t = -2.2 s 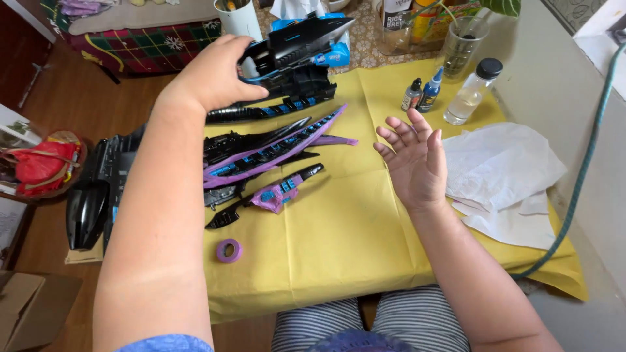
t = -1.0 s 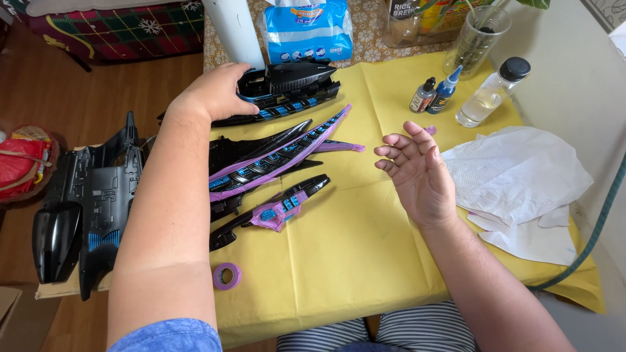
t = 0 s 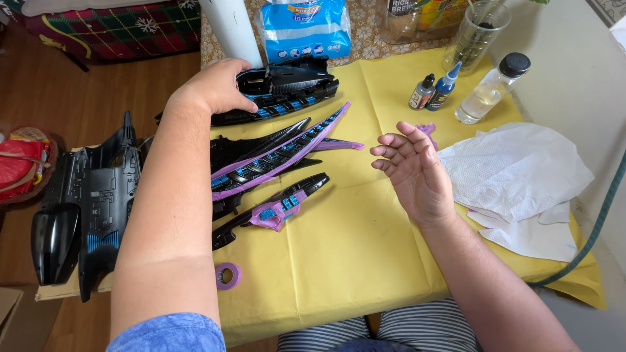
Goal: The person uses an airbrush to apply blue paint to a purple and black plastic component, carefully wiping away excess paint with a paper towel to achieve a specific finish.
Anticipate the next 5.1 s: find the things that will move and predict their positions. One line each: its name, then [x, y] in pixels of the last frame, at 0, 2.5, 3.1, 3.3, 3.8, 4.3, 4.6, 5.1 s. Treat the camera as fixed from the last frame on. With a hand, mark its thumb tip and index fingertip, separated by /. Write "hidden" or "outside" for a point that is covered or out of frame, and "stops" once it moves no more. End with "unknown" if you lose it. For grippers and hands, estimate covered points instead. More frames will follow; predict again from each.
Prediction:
left hand: [255, 110]/[250, 65] [351, 317]/[332, 326] [346, 325]/[322, 325] [341, 322]/[332, 322] [339, 319]/[330, 321] [345, 317]/[329, 320] [351, 312]/[329, 317] [354, 317]/[329, 325]
right hand: [426, 150]/[401, 128] [446, 351]/[443, 351] [423, 244]/[423, 250] [421, 246]/[421, 250] [419, 247]/[419, 249] [418, 248]/[418, 248] [419, 250]/[419, 249] [420, 244]/[422, 243]

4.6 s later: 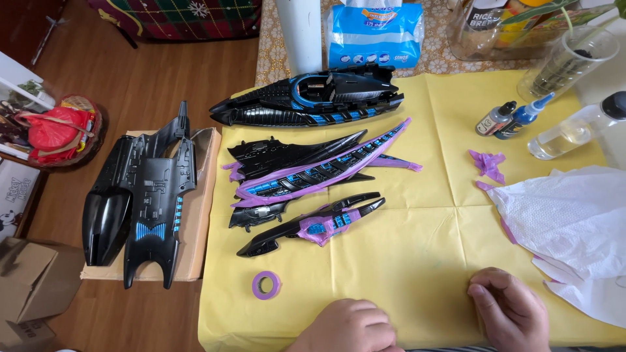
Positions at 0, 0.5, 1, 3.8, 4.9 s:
black claw-shaped part with purple masking tape: [314, 226] [314, 226] [314, 226] [410, 270] [420, 272]
white embossed paper towel: [567, 217] [567, 217] [567, 217] [567, 217] [586, 212]
left hand: [403, 347]/[376, 346] outside [391, 339]/[390, 342] [384, 284]/[386, 267] [594, 285]/[584, 252]
right hand: [476, 288]/[476, 287] [477, 282]/[478, 281] [473, 281]/[475, 288] outside outside

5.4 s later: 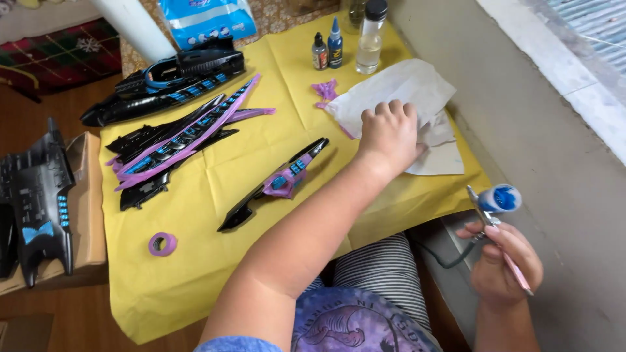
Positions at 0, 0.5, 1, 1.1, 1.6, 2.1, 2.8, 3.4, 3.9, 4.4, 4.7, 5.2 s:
black claw-shaped part with purple masking tape: [277, 184] [277, 184] [277, 184] [277, 184] [277, 184] [277, 184] [277, 184] [298, 175] [299, 177] [297, 173] [299, 178] [298, 183]
white embossed paper towel: [393, 100] [391, 97] [300, 53] [237, 67] [70, 77] [187, 137] stops
airbrush with blue paint cup: [494, 228] [471, 224] [478, 230] [468, 229] [443, 220] [435, 222] [437, 216] [424, 196] [427, 200] [391, 206] [378, 201] [364, 198]
left hand: [412, 134]/[403, 119] [411, 119]/[412, 115] [248, 45]/[244, 52] [182, 67]/[181, 71] [26, 95]/[37, 98] [224, 159]/[218, 164] [280, 202]/[257, 163] [292, 186]/[288, 163] [288, 180]/[304, 183] [285, 170]/[299, 182] [289, 174]/[298, 186] [289, 178]/[297, 189]
right hand: [490, 248]/[488, 232] [470, 243]/[467, 226] [477, 247]/[475, 231] [468, 244]/[466, 228] [442, 236]/[440, 219] [435, 235]/[432, 219] [430, 219]/[439, 217] [422, 201]/[424, 182] [424, 200]/[426, 188] [380, 201]/[384, 191] [368, 195]/[369, 184] [354, 190]/[355, 181]

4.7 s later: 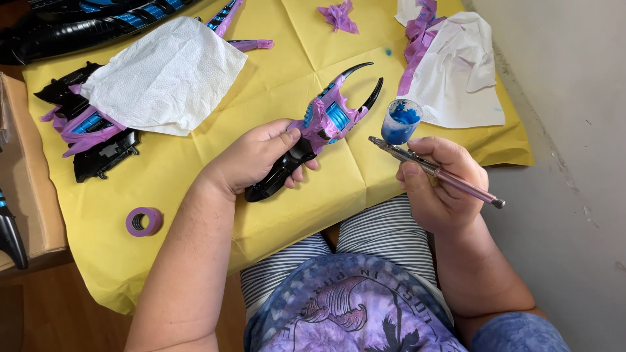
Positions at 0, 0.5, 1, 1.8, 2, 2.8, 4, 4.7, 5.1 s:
black claw-shaped part with purple masking tape: [313, 135] [310, 140] [304, 138] [297, 148] stops
airbrush with blue paint cup: [424, 165] [405, 161] [405, 158] [383, 153] stops
left hand: [301, 130]/[311, 145] [299, 135]/[309, 149] [302, 163]/[301, 138] [289, 164]/[298, 140] stops
right hand: [409, 157]/[413, 144] [391, 151]/[394, 139] [394, 148]/[394, 136] [371, 145]/[369, 135] [368, 146]/[367, 137] [367, 148]/[372, 139] stops

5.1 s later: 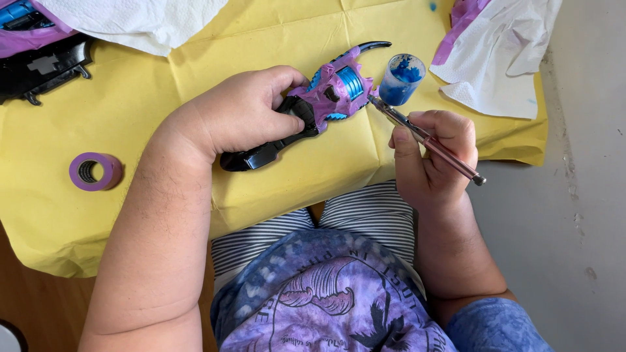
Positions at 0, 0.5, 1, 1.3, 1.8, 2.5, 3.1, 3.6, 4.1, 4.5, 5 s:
right hand: [402, 126]/[411, 115] [400, 127]/[410, 116] [406, 132]/[422, 123] [407, 132]/[418, 114] [403, 134]/[422, 125] [402, 134]/[419, 128] [404, 133]/[421, 128] [402, 134]/[419, 129] [401, 135]/[417, 119] [400, 133]/[412, 120] [401, 129]/[417, 123]

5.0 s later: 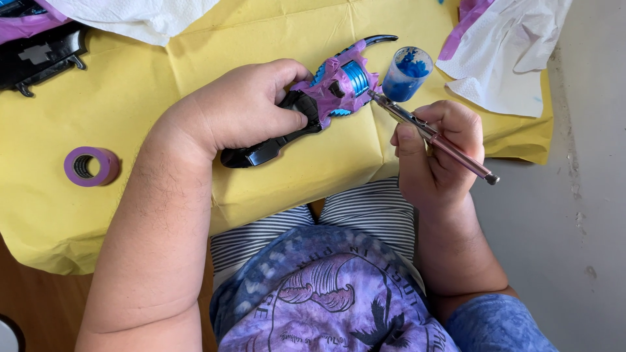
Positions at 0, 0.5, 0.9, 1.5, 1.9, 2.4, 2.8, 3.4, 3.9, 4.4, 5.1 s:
black claw-shaped part with purple masking tape: [313, 101] [313, 101] [313, 101] [313, 101] [313, 101] [314, 101] [314, 102] [314, 101] [314, 102] [318, 105] [337, 86]
airbrush with blue paint cup: [423, 129] [422, 129] [422, 129] [421, 133] [418, 136] [417, 135] [417, 135] [421, 134] [418, 135] [449, 139] [448, 146]
left hand: [300, 120]/[311, 102] [299, 120]/[311, 104] [298, 120]/[311, 104] [298, 120]/[309, 106] [299, 120]/[313, 104] [299, 120]/[311, 105] [300, 119]/[311, 104] [299, 120]/[312, 105] [299, 119]/[312, 105] [301, 125]/[318, 96] [312, 112]/[319, 64]
right hand: [407, 125]/[424, 119] [406, 124]/[423, 118] [408, 128]/[423, 120] [405, 131]/[422, 123] [403, 132]/[419, 125] [402, 134]/[420, 127] [402, 132]/[417, 125] [406, 131]/[422, 124] [404, 131]/[419, 124] [436, 135]/[450, 115] [429, 139]/[440, 118]

